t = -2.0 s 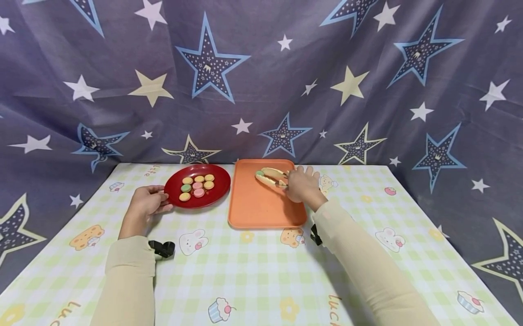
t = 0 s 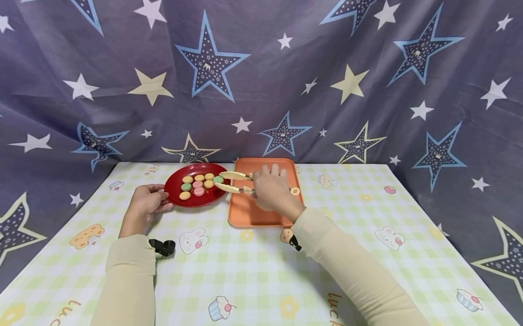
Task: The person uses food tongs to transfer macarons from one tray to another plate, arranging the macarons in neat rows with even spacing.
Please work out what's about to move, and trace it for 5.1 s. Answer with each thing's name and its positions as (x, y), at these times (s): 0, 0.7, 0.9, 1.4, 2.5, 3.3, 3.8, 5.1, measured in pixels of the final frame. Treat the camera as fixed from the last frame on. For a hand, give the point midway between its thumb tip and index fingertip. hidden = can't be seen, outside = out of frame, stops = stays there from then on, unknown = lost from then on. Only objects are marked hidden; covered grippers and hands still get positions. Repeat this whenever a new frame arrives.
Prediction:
cream food tongs: (247, 183) (233, 186) (231, 186) (230, 185) (234, 175) (264, 171) (288, 171) (331, 177)
green macaron: (218, 180) (210, 185) (209, 187) (208, 188) (210, 192) stops
right hand: (247, 188) (235, 191) (233, 191) (232, 192) (233, 183) (263, 177) (286, 178) (326, 182)

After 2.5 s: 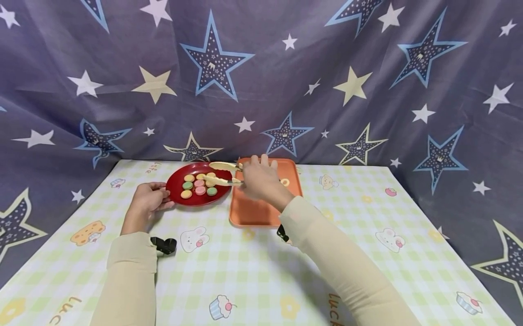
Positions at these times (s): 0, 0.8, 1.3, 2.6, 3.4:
cream food tongs: (236, 175) (266, 171) (291, 172) (333, 178) (332, 180)
right hand: (236, 182) (265, 177) (288, 178) (327, 182) (326, 187)

